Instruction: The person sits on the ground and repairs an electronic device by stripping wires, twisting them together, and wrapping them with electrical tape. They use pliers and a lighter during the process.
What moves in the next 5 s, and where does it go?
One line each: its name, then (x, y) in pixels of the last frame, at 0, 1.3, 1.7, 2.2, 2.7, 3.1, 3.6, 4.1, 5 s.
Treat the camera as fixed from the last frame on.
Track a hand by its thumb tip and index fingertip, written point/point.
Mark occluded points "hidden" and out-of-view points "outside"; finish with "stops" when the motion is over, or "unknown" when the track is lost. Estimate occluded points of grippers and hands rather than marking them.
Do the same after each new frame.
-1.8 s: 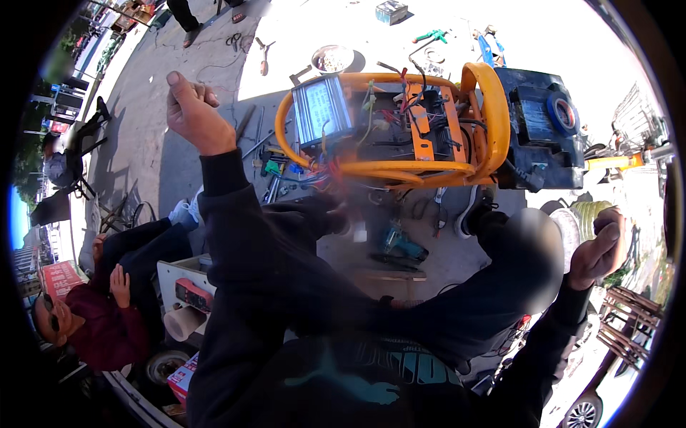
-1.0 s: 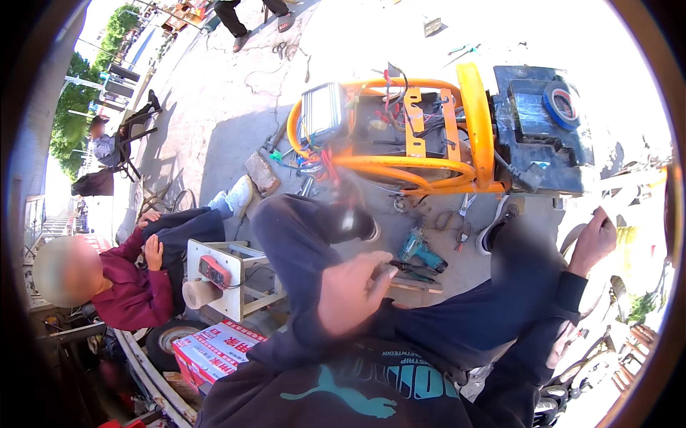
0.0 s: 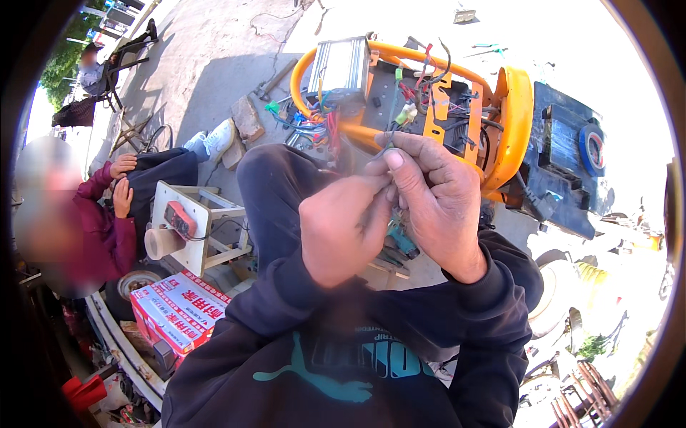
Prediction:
thin wire with green connector: (386, 150) (345, 159) (340, 158) (359, 155) (369, 175) (358, 160) (370, 169) (361, 154) (382, 166)
yellow controller wire: (320, 88) (320, 88) (320, 88) (320, 88) (320, 88) (320, 88) (356, 159) (354, 148) hidden
left hand: (381, 194)/(383, 181) (346, 169)/(346, 148) (324, 158)/(335, 145) (345, 163)/(359, 147) (370, 181)/(378, 158) (353, 165)/(355, 154) (343, 154)/(348, 150) (332, 143)/(338, 134) (307, 175)/(316, 159)
right hand: (391, 155)/(384, 138) (364, 173)/(353, 160) (346, 168)/(346, 154) (368, 162)/(361, 155) (389, 175)/(370, 166) (369, 179)/(366, 157) (377, 181)/(379, 169) (380, 159)/(368, 152) (370, 145)/(362, 140)

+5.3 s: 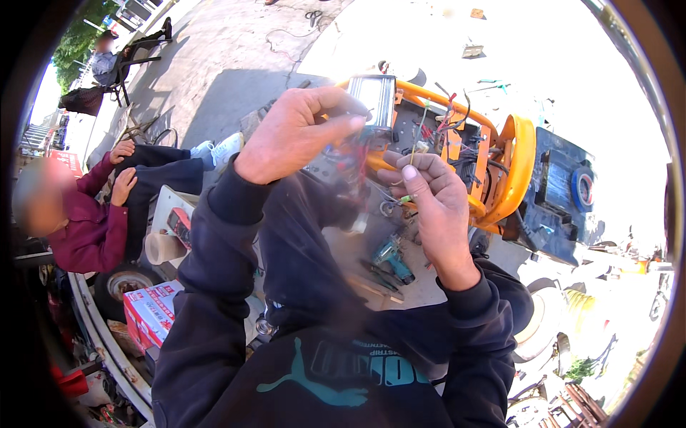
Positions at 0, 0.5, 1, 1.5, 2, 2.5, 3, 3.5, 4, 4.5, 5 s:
thin wire with green connector: (405, 197) (389, 207) (393, 228) (407, 234) (419, 234) (409, 252) (438, 238) (436, 202) (433, 163) (425, 197) (397, 207)
yellow controller wire: hidden hidden (379, 172) (371, 172) (396, 177) (394, 180) (398, 180) (397, 176) (395, 172) (394, 167) (383, 162)
left hand: (356, 117)/(361, 114) (328, 132)/(340, 128) (357, 184)/(364, 175) (348, 185)/(353, 170) (369, 179)/(392, 165) (372, 184)/(389, 174) (371, 182)/(389, 176) (376, 197)/(394, 183) (380, 167)/(386, 155) stops
right hand: (407, 166)/(396, 164) (404, 183)/(393, 181) (384, 197)/(398, 168) (395, 193)/(399, 185) (401, 191)/(406, 187) (403, 205)/(409, 181) (413, 193)/(405, 197) (413, 214)/(407, 194) (413, 178)/(413, 157) (419, 177)/(413, 166) (401, 175)/(398, 161)

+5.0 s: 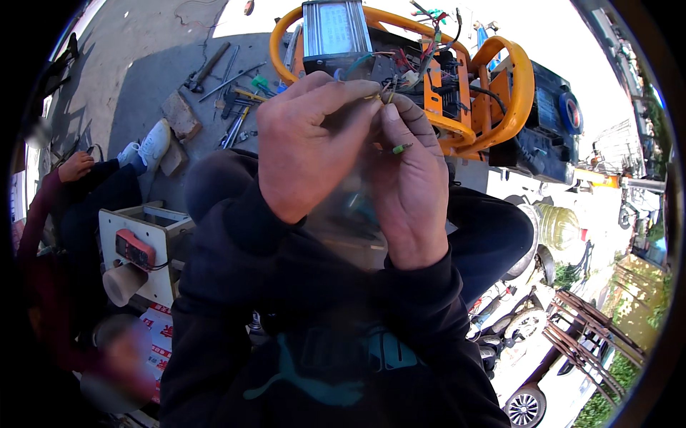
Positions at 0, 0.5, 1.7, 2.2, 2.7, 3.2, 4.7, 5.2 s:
thin wire with green connector: (398, 149) (400, 144) (394, 148) (400, 145) (398, 151) (391, 151) (384, 127) (385, 130)
left hand: (367, 104)/(369, 86) (371, 99)/(374, 85) (367, 98)/(369, 80) (368, 109)/(370, 93) (363, 110)/(362, 100) (362, 109)/(363, 96) (358, 129)/(372, 108) (362, 135)/(375, 113)
right hand: (395, 109)/(386, 94) (395, 105)/(389, 90) (373, 115)/(372, 99) (394, 96)/(386, 92) (394, 102)/(386, 92) (385, 109)/(380, 98) (393, 123)/(392, 114) (404, 114)/(386, 110)

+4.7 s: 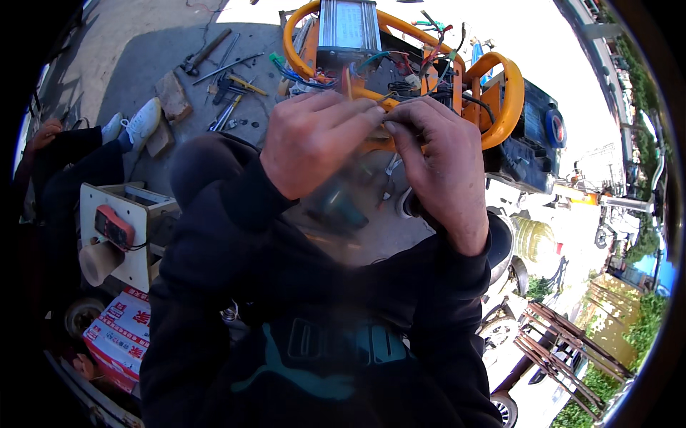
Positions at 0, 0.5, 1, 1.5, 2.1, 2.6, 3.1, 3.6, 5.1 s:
thin wire with green connector: (384, 122) (383, 125) hidden hidden hidden hidden (364, 145) (332, 175) hidden
yellow controller wire: (383, 101) (380, 99) hidden hidden hidden hidden hidden (350, 103) hidden
left hand: (359, 121)/(375, 103) (363, 127)/(378, 107) (388, 130)/(386, 116) (384, 128)/(388, 113) (377, 137)/(395, 112) (389, 120)/(391, 111) (372, 102)/(376, 95) (337, 114)/(350, 98) (382, 105)/(388, 94)
right hand: (393, 119)/(393, 111) (402, 113)/(385, 108) (421, 106)/(414, 116) (408, 112)/(405, 126) (424, 96)/(427, 106) (417, 106)/(418, 116) (375, 194)/(374, 201) (355, 218)/(359, 219) (416, 248)/(407, 212)

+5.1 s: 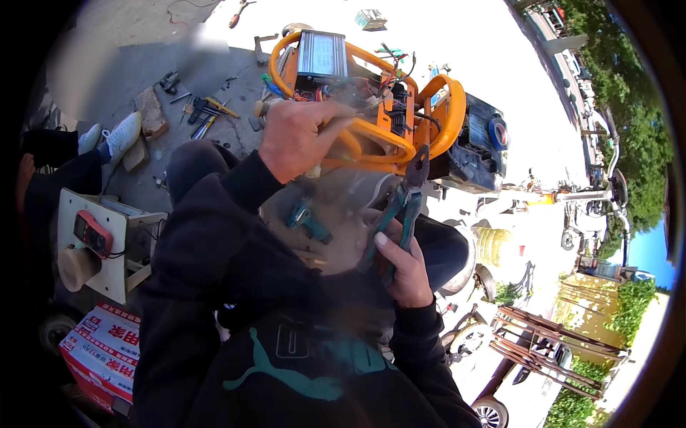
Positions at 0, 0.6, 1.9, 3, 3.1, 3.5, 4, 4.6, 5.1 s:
green-handled pliers: (405, 201) (369, 169) (357, 140) (358, 141) (358, 141) (358, 141) (357, 142) (356, 139) (355, 136)
left hand: (344, 121)/(350, 112) (339, 127)/(345, 116) (333, 122)/(335, 117) (333, 122)/(337, 114) (334, 121)/(336, 114) (332, 121)/(338, 115) (334, 120)/(341, 114) (334, 118)/(337, 109) (332, 118)/(334, 110)
right hand: (378, 239)/(368, 213) (354, 223)/(335, 185) (370, 180)/(396, 132) (359, 177)/(385, 143) (359, 177)/(383, 145) (361, 178)/(383, 145) (361, 177)/(381, 147) (361, 178)/(388, 136) (363, 178)/(387, 135)

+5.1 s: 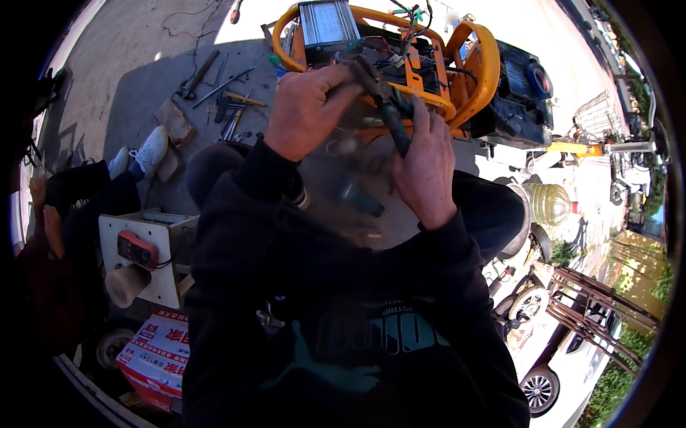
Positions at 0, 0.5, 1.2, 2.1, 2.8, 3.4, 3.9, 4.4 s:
left hand: (356, 87)/(356, 79) (358, 87)/(357, 77) (356, 86)/(356, 77) (358, 85)/(356, 78) (355, 121)/(369, 66) (347, 96)/(362, 63) (332, 91)/(350, 58) (299, 124)/(305, 83)
right hand: (403, 146)/(421, 96) (399, 142)/(413, 108) (398, 142)/(411, 109) (397, 148)/(409, 98) (348, 223)/(352, 210) (377, 101)/(379, 94) (390, 69)/(402, 75) (451, 74)/(441, 85)

